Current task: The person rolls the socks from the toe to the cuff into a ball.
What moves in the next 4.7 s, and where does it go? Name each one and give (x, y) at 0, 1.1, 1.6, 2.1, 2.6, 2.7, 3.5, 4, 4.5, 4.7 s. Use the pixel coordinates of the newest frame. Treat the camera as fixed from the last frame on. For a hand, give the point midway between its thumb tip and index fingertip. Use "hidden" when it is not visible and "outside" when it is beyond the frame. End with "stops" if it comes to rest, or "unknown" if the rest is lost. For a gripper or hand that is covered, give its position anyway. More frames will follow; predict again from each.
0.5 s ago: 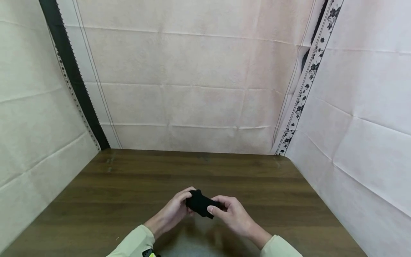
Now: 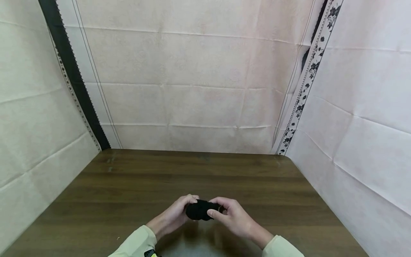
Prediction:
black rolled socks: (202, 210) (205, 199) (207, 194) (206, 193) (206, 193) (205, 194) (204, 199) stops
left hand: (196, 205) (197, 198) (198, 196) (197, 193) (196, 194) (196, 195) (193, 198) (194, 201) (193, 203) (196, 197)
right hand: (205, 210) (209, 197) (214, 188) (216, 193) (216, 194) (216, 194) (214, 197) stops

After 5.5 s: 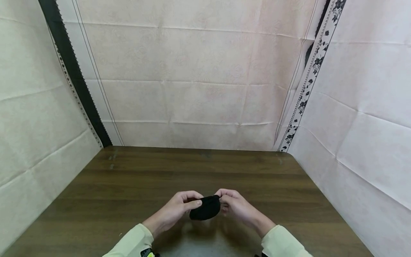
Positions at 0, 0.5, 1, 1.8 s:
black rolled socks: (205, 208) (204, 211) (203, 202) (202, 198)
left hand: (203, 202) (200, 203) (198, 198) (197, 192)
right hand: (214, 201) (210, 200) (210, 194) (207, 188)

